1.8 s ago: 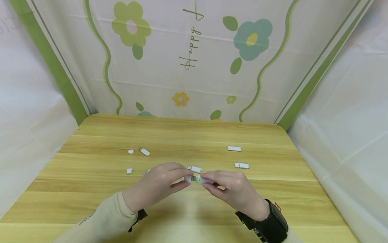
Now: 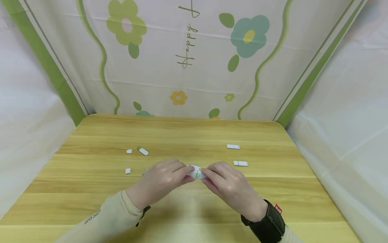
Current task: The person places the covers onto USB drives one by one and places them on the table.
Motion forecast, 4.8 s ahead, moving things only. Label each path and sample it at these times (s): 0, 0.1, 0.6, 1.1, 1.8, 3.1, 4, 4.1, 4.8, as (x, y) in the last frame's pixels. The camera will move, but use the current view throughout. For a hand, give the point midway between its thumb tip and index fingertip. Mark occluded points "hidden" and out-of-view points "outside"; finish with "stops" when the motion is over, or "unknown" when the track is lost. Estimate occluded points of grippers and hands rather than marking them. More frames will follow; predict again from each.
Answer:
rounded white USB drive with green trim: (202, 175) (201, 176) (200, 178) (201, 181) (203, 176) (208, 143) (209, 137) stops
rounded white USB cap: (193, 174) (193, 175) (195, 178) (198, 181) (193, 175) (204, 142) (206, 137) (206, 137) (203, 137)
left hand: (194, 176) (195, 176) (192, 179) (191, 180) (192, 179) (202, 147) (203, 137) (203, 137) (200, 138)
right hand: (202, 178) (202, 178) (201, 180) (202, 183) (202, 177) (209, 146) (210, 139) stops

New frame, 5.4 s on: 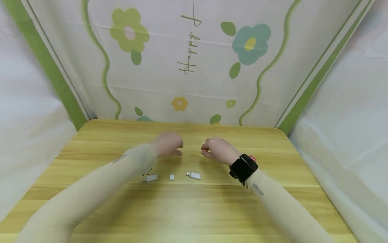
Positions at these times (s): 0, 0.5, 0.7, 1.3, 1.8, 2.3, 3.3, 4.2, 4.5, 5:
rectangular white USB drive: (195, 175) (195, 175) (192, 175) (192, 175) (195, 177) (205, 179) (202, 189) (200, 189) (200, 189) (202, 183)
square white USB cap: (172, 177) (172, 177) (172, 177) (173, 177) (173, 182) (179, 190) (186, 187) (191, 187) (191, 187) (194, 183)
left hand: (181, 153) (171, 176) (170, 182) (170, 182) (169, 186) (174, 197) (184, 192) (190, 191) (191, 191) (193, 186)
right hand: (201, 154) (194, 172) (191, 178) (191, 179) (194, 182) (202, 184) (202, 194) (198, 192) (198, 192) (201, 186)

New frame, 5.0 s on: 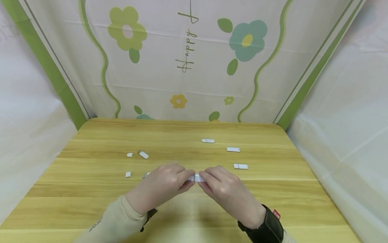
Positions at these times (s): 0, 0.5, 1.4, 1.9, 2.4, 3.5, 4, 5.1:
rectangular white USB drive: (199, 178) (200, 179) (200, 181) (200, 183) (207, 177) (209, 147) stops
square white USB cap: (192, 178) (192, 178) (192, 181) (194, 183) (201, 176) (206, 147) stops
left hand: (191, 181) (191, 181) (190, 185) (191, 188) (199, 182) (204, 149) (204, 148) (149, 183)
right hand: (199, 180) (200, 181) (198, 184) (201, 185) (208, 180) (211, 150) (212, 150) (219, 180)

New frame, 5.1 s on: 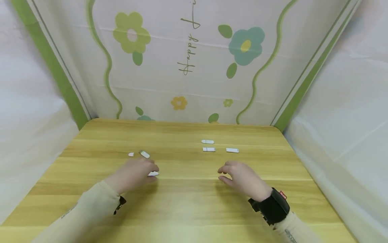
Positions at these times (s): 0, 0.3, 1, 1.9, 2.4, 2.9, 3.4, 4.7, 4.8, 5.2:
rectangular white USB drive: (153, 173) (153, 173) (153, 173) (153, 173) (153, 173) (148, 174) (148, 173) (192, 178) (194, 180) (201, 181)
square white USB cap: (130, 173) (130, 173) (130, 173) (130, 173) (130, 173) (130, 174) (130, 175) (161, 186) (165, 185) (182, 177)
left hand: (152, 181) (151, 183) (135, 185) (121, 175) (127, 176) (127, 179) (128, 179) (157, 190) (162, 188) (180, 181)
right hand: (220, 178) (217, 186) (208, 196) (183, 184) (165, 172) (147, 176) (146, 177) (189, 182) (192, 184) (198, 186)

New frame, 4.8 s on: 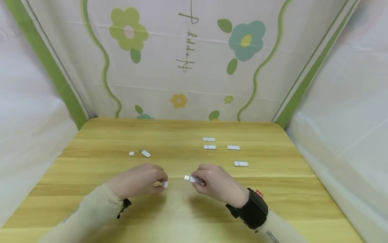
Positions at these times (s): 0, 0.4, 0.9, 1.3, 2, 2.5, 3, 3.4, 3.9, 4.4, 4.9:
rectangular white USB drive: (195, 180) (201, 181) (200, 179) (200, 178) (199, 177) (198, 177) (197, 175) (196, 172) (199, 167) stops
square white USB cap: (165, 184) (183, 177) (186, 176) (187, 177) (186, 177) (186, 177) (186, 176) (189, 173) (191, 167) stops
left hand: (162, 188) (180, 181) (186, 178) (186, 180) (185, 181) (185, 181) (186, 179) (188, 176) (190, 169) (191, 172) (194, 172)
right hand: (192, 183) (198, 186) (198, 184) (197, 183) (196, 181) (196, 181) (196, 179) (196, 175) (199, 168) (199, 168) (203, 168)

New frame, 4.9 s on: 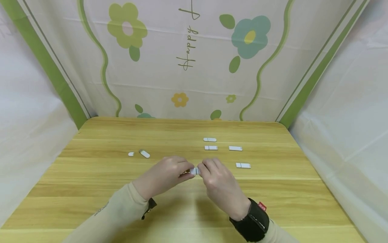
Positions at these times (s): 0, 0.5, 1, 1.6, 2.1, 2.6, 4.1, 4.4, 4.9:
rectangular white USB drive: (198, 171) (199, 173) (212, 166) (215, 156) stops
square white USB cap: (193, 171) (195, 173) (207, 166) (211, 156) stops
rounded white USB drive: (145, 154) (145, 154) (145, 154) (145, 154) (145, 154) (145, 154) (139, 151) (137, 153) (142, 152)
left hand: (193, 175) (194, 179) (206, 171) (208, 158) (207, 157) (194, 146) (128, 154) (130, 156) (132, 156)
right hand: (203, 171) (203, 174) (212, 170) (213, 158) (214, 159) (211, 150) (141, 155) (140, 153) (146, 153)

